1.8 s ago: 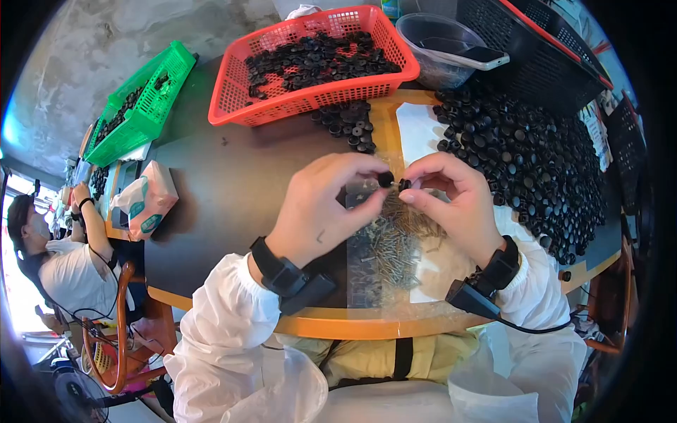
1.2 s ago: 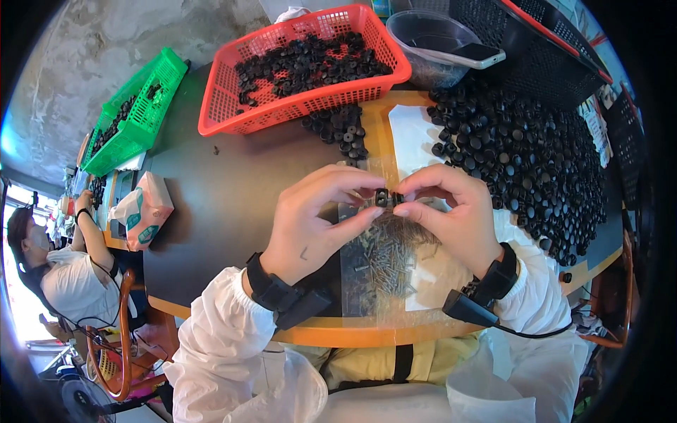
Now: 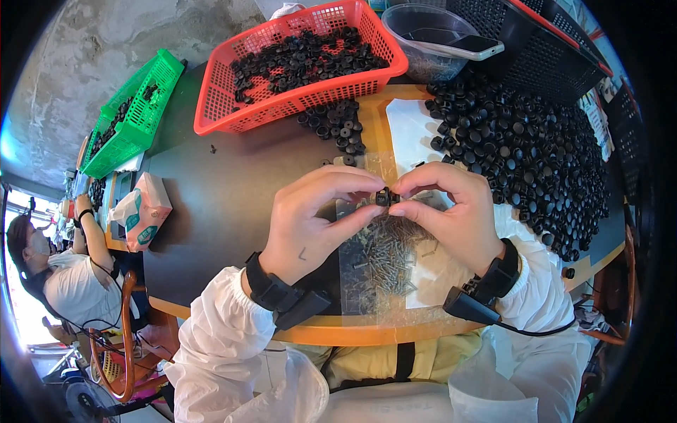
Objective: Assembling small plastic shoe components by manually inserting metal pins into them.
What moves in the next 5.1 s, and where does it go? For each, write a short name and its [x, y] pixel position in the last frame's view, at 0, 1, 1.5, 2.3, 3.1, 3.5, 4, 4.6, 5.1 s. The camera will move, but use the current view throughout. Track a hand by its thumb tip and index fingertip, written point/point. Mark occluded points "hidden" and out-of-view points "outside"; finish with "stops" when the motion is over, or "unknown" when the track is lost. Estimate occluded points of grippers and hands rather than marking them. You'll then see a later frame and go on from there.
black plastic disc with pin: [394, 198] [405, 208] [401, 222] hidden hidden hidden hidden hidden hidden
black round plastic cap: hidden hidden hidden hidden hidden hidden hidden [325, 156] [335, 171]
small metal pin: hidden hidden hidden hidden hidden hidden hidden [389, 185] [376, 192]
right hand: [396, 212]/[400, 189] [400, 223]/[406, 200] [397, 239]/[380, 208] [390, 242]/[383, 225] [544, 100]/[556, 97] [435, 148]/[434, 136] [404, 194]/[397, 184] [405, 194]/[401, 184] [392, 200]/[393, 190]

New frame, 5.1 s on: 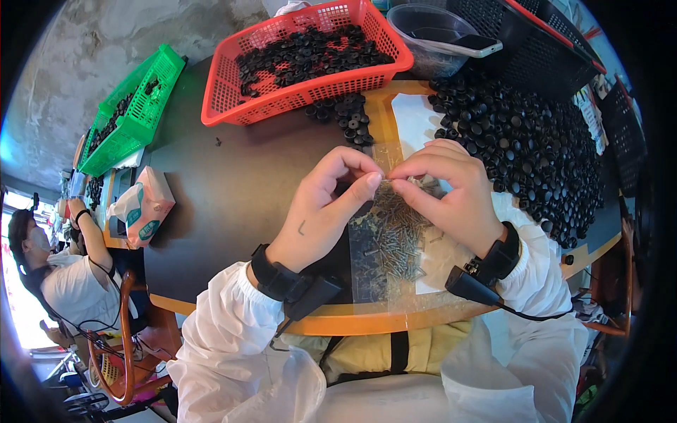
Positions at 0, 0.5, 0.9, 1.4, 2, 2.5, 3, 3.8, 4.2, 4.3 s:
black round plastic cap: [346, 159] [357, 174] [366, 187] [360, 180] [377, 193] [331, 152] hidden hidden hidden hidden
black plastic disc with hole: [360, 163] [360, 163] [360, 163] [360, 163] [360, 163] [360, 163] [360, 164] [383, 182] [393, 187] [395, 185]
small metal pin: [386, 180] [387, 182] [396, 173] [391, 177] [389, 187] [397, 169] [387, 171] [390, 181] [395, 187] [398, 187]
left hand: [376, 178]/[376, 171] [379, 186]/[383, 178] [351, 160]/[378, 173] [339, 156]/[369, 177] [377, 208]/[375, 175] [336, 161]/[332, 143] [353, 173]/[348, 154] [378, 193]/[379, 169] [383, 196]/[364, 133] [386, 195]/[368, 134]
right hand: [401, 187]/[402, 177] [400, 188]/[398, 178] [413, 170]/[407, 159] [408, 183]/[402, 169] [403, 196]/[403, 178] [406, 181]/[401, 164] [398, 181]/[398, 164] [405, 187]/[403, 177] [408, 194]/[403, 175] [407, 194]/[402, 170]

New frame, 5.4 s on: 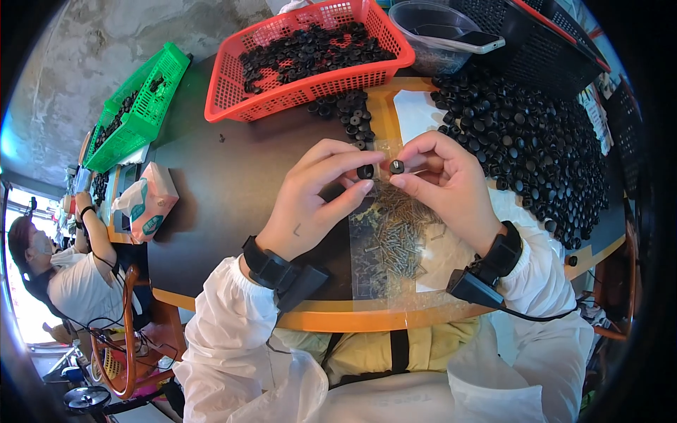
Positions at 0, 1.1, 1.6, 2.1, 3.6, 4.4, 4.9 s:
black round plastic cap: [365, 171] [375, 190] [379, 191] [375, 186] [384, 220] hidden hidden
black plastic disc with hole: [397, 167] [388, 188] [392, 190] [390, 184] [391, 219] hidden hidden
left hand: [364, 189]/[376, 160] [368, 200]/[371, 176] [371, 203]/[375, 177] [369, 203]/[367, 174] [375, 223]/[393, 202] [340, 170]/[343, 159] [366, 202]/[368, 188]
right hand: [395, 182]/[399, 157] [390, 203]/[390, 178] [390, 205]/[396, 182] [392, 200]/[388, 168] [393, 232]/[376, 210] [486, 100]/[484, 67] [393, 159]/[379, 140]

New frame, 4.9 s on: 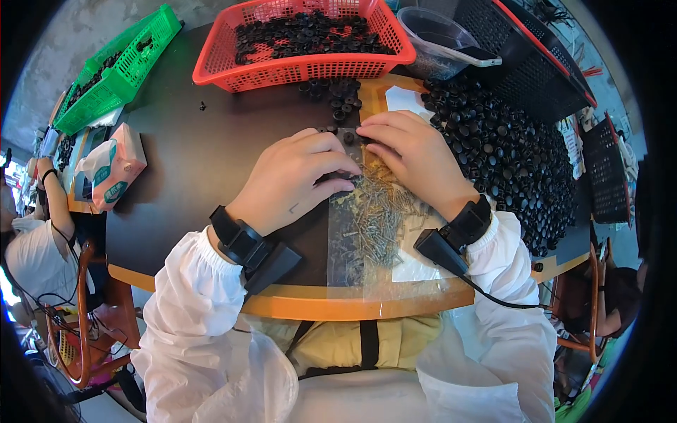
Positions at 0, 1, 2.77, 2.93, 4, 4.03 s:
black plastic disc with hole: hidden [372, 143] [374, 160] [375, 159] [385, 134] [384, 134]
small metal pin: hidden [348, 149] [363, 166] [366, 165] [381, 132] [380, 132]
left hand: [347, 187]/[351, 173] [337, 157]/[345, 137] [356, 174]/[353, 123] [356, 172]/[351, 122] [335, 137]/[326, 110] [336, 135]/[327, 109]
right hand: [377, 149]/[367, 130] [378, 153]/[380, 135] [379, 170]/[371, 135] [381, 169]/[372, 143] [389, 143]/[385, 126] [388, 144]/[385, 127]

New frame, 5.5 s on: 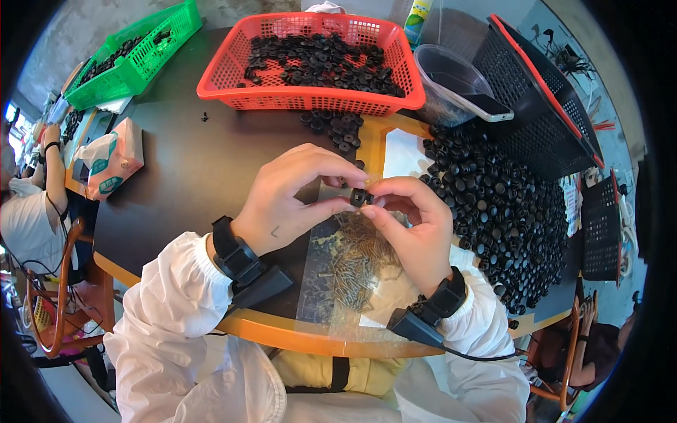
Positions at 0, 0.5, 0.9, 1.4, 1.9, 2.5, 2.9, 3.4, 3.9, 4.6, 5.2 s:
black plastic disc with hole: [368, 199] [369, 201] [366, 199] [365, 203] [358, 213] [358, 220] hidden hidden hidden hidden hidden
black round plastic cap: [358, 198] [360, 196] [356, 196] [354, 199] [352, 210] [354, 219] hidden hidden hidden hidden hidden
black plastic disc with hole: [360, 164] [360, 164] [360, 164] [360, 164] [360, 164] [360, 164] [360, 164] [367, 173] [375, 183] [377, 191] [366, 208]
small metal pin: hidden hidden hidden hidden hidden hidden hidden hidden hidden [364, 187] [361, 209]
left hand: [343, 205]/[355, 179] [347, 211]/[356, 188] [353, 209]/[355, 181] [349, 210]/[355, 185] [339, 210]/[362, 199] [341, 221]/[359, 207] [340, 175]/[345, 157] [337, 213]/[343, 207] [333, 213]/[345, 201] [351, 195]/[351, 178] [347, 207]/[351, 198]
right hand: [366, 211]/[372, 189] [363, 214]/[375, 195] [367, 210]/[372, 190] [366, 216]/[372, 196] [363, 219]/[356, 178] [362, 222]/[352, 192] [421, 170]/[426, 144] [379, 184]/[366, 162] [380, 192]/[376, 171] [384, 195]/[379, 179] [372, 209]/[365, 199]

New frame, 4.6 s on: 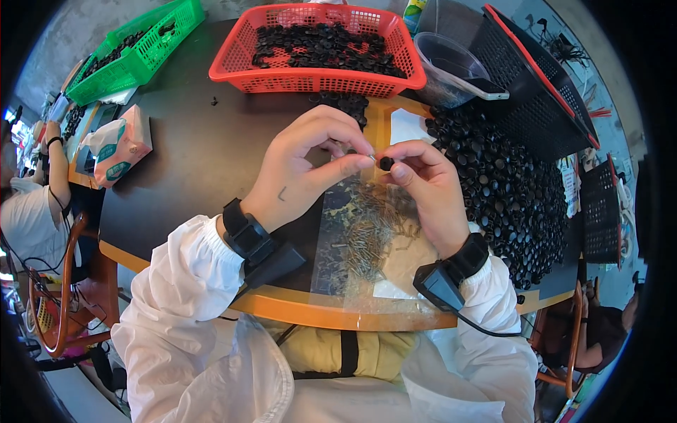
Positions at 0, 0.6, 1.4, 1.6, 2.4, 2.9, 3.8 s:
black plastic disc with hole: [386, 163] [376, 179] [392, 160] [387, 160] [387, 150] [380, 163] [374, 181]
small metal pin: [374, 158] [371, 179] [390, 157] [385, 158] [387, 149] [374, 162] hidden
black round plastic cap: hidden hidden hidden hidden hidden [360, 159] [362, 181]
left hand: [362, 166]/[362, 149] [358, 179]/[363, 168] [329, 158]/[308, 136] [326, 158]/[308, 138] [307, 110]/[298, 104] [357, 170]/[376, 150] [361, 192]/[364, 166]
right hand: [392, 167]/[387, 152] [382, 180]/[374, 171] [398, 161]/[392, 148] [395, 163]/[387, 151] [395, 151]/[383, 145] [383, 174]/[380, 155] [375, 194]/[378, 173]

